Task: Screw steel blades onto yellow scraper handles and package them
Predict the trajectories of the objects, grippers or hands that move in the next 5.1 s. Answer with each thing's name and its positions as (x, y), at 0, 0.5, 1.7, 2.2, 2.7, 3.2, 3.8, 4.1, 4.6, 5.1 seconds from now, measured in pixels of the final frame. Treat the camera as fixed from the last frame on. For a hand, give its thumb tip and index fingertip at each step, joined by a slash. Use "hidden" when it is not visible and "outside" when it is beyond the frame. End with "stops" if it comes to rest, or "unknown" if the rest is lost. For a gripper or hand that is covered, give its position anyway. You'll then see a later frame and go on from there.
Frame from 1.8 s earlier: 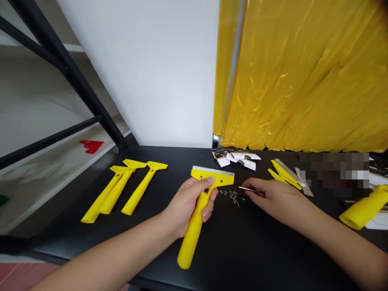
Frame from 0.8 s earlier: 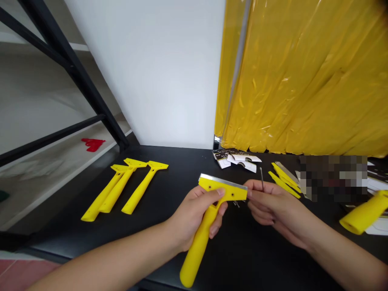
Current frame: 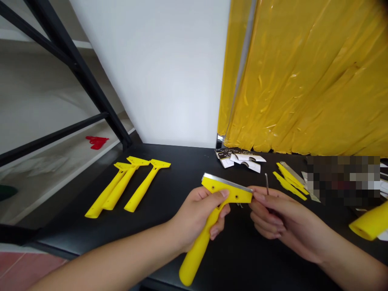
yellow scraper with steel blade: (207, 224) (203, 216) (203, 215) (202, 215) (202, 215) (203, 217) (211, 226) stops
small red-handled screwdriver: (268, 192) hidden (273, 193) (274, 192) (273, 193) (281, 193) (284, 197) (284, 197) (282, 198) (282, 199)
small screw: (248, 201) (248, 201) (248, 201) (248, 201) (248, 201) (251, 204) (243, 206) stops
left hand: (227, 189)/(223, 215) (222, 182)/(219, 203) (220, 181)/(217, 199) (220, 182)/(217, 199) (220, 182)/(217, 198) (222, 184)/(218, 199) (235, 200)/(229, 211) (237, 203)/(232, 212) (238, 203)/(233, 213) (237, 203)/(232, 216)

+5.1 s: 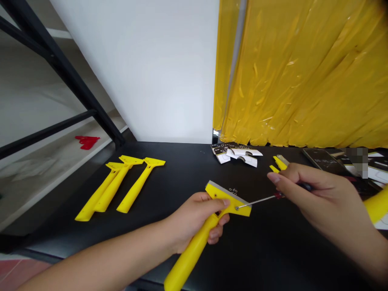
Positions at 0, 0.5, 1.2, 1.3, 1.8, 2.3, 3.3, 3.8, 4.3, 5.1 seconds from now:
yellow scraper with steel blade: (206, 227) (200, 222) (199, 220) (200, 219) (200, 219) (200, 220) (200, 220) (200, 221) (200, 220) (201, 206)
small red-handled screwdriver: (278, 196) (263, 209) (259, 203) (258, 203) (259, 207) (259, 204) (258, 206) (259, 203) (257, 205) hidden
small screw: (237, 208) (229, 199) (228, 197) (228, 197) (228, 197) (229, 197) (228, 198) (228, 198) (227, 196) (222, 182)
left hand: (232, 201)/(227, 214) (227, 194)/(217, 211) (224, 192)/(216, 206) (224, 192)/(216, 206) (225, 191)/(215, 206) (225, 192)/(216, 206) (226, 192)/(217, 206) (226, 192)/(216, 206) (226, 192)/(217, 205) (211, 178)/(215, 181)
right hand: (271, 178)/(288, 200) (267, 216)/(265, 215) (260, 206)/(266, 211) (260, 206)/(267, 212) (260, 209)/(268, 214) (262, 207)/(268, 212) (260, 208)/(269, 214) (258, 207)/(264, 210) (258, 208)/(264, 213) (253, 193)/(239, 190)

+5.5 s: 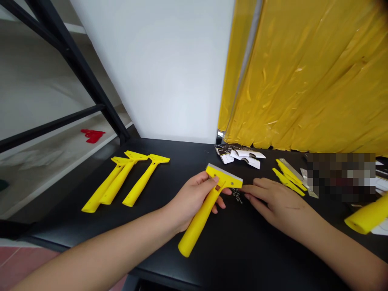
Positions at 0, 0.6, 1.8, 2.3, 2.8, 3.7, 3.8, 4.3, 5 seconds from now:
yellow scraper with steel blade: (209, 203) (224, 218) (232, 226) (232, 226) (228, 219) (212, 197) stops
small red-handled screwdriver: hidden hidden hidden hidden hidden (279, 176) (281, 176) (266, 188) (267, 187)
small screw: (232, 184) (256, 212) (267, 226) (266, 226) (261, 213) (237, 179) stops
left hand: (222, 177)/(226, 181) (244, 201)/(246, 212) (252, 213)/(243, 206) (252, 216)/(243, 201) (246, 203)/(237, 198) (222, 171)/(214, 177) stops
right hand: (250, 195)/(240, 195) (251, 193)/(252, 197) (259, 200)/(243, 196) (258, 203)/(241, 199) (258, 197)/(242, 192) (276, 173)/(272, 176) (276, 174)/(273, 179) (260, 191)/(264, 193) (260, 190)/(261, 193)

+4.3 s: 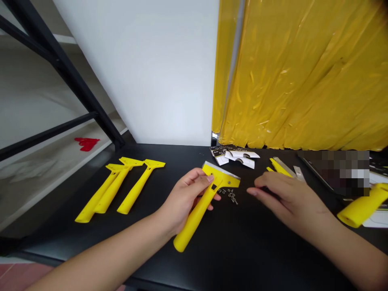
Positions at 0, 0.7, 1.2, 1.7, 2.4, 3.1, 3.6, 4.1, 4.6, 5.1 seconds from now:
yellow scraper with steel blade: (204, 202) (203, 202) (204, 202) (203, 202) (203, 203) (203, 203) (203, 202) (210, 215) (215, 226) (212, 227)
small red-handled screwdriver: (258, 188) (258, 188) (261, 188) (267, 186) (265, 186) (262, 186) (265, 186) (282, 189) (269, 195) (266, 204)
small screw: (229, 183) (228, 182) (228, 182) (228, 183) (228, 183) (228, 183) (227, 183) (239, 204) (248, 220) (245, 216)
small screw: hidden hidden hidden (242, 200) (242, 200) (242, 200) (246, 203) (239, 201) (231, 200) (231, 200)
left hand: (215, 176)/(209, 182) (214, 175)/(208, 181) (215, 176)/(209, 182) (215, 176)/(208, 182) (215, 177)/(208, 183) (215, 177)/(209, 182) (215, 176)/(209, 183) (229, 194)/(221, 197) (238, 206)/(231, 207) (238, 204)/(228, 205)
right hand: (251, 191)/(256, 194) (251, 191)/(253, 194) (257, 190)/(257, 190) (260, 185)/(260, 186) (257, 185)/(258, 187) (255, 185)/(257, 188) (257, 187)/(259, 189) (281, 183)/(281, 185) (270, 198)/(268, 196) (273, 209)/(266, 209)

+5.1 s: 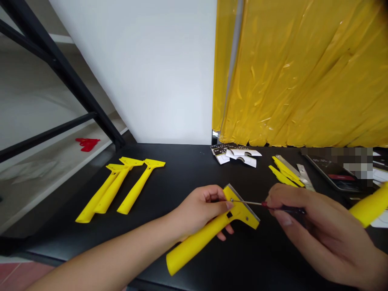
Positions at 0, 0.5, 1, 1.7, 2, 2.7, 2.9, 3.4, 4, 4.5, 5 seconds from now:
yellow scraper with steel blade: (212, 228) (207, 221) (203, 217) (200, 215) (200, 215) (201, 215) (200, 214) (200, 214) (201, 214) (198, 214) (196, 215)
small red-handled screwdriver: (268, 205) (256, 196) (257, 198) (254, 197) (254, 198) (254, 198) (253, 197) (253, 197) (252, 195) (248, 198) (246, 194)
small screw: (247, 217) (237, 203) (231, 197) hidden hidden hidden hidden hidden hidden hidden hidden
small screw: (232, 200) (223, 192) (220, 189) (217, 184) (217, 184) (217, 185) (217, 184) (216, 185) (216, 184) (214, 182) (213, 180)
left hand: (239, 205)/(229, 205) (229, 193)/(218, 196) (224, 190)/(213, 192) (221, 187)/(211, 190) (222, 187)/(212, 191) (221, 187)/(212, 191) (221, 188)/(211, 191) (221, 187)/(211, 191) (221, 186)/(210, 190) (217, 185)/(211, 191) (215, 184)/(212, 191)
right hand: (276, 211)/(268, 210) (263, 206)/(261, 201) (262, 205)/(259, 204) (256, 205)/(255, 201) (256, 204)/(255, 202) (255, 204)/(253, 201) (255, 205)/(254, 202) (254, 204)/(250, 201) (254, 203)/(253, 203) (249, 206)/(248, 210) (247, 189)/(244, 210)

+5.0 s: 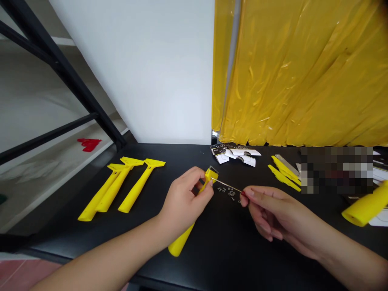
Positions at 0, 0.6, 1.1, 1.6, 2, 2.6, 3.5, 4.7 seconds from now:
yellow scraper with steel blade: (194, 213) (197, 197) (196, 198) (193, 191) (183, 162) (189, 160) (191, 160) (202, 165)
small red-handled screwdriver: (244, 192) (292, 168) (280, 169) (270, 170) (262, 171) (255, 187) hidden hidden
black and white cardboard sleeve: hidden hidden (244, 153) (243, 147) (233, 158) (224, 176) (218, 177) (200, 161)
left hand: (213, 183)/(210, 190) (211, 171)/(209, 174) (211, 176)/(211, 182) (200, 166)/(202, 171) (179, 149)/(178, 150) (182, 152)/(180, 153) (183, 152)/(180, 153) (191, 157)/(190, 151)
right hand: (244, 187)/(241, 208) (268, 161)/(265, 166) (247, 155)/(259, 156) (251, 150)/(257, 146) (244, 164)/(249, 147) (236, 178)/(239, 158) (231, 172)/(233, 168) (221, 177)/(224, 180)

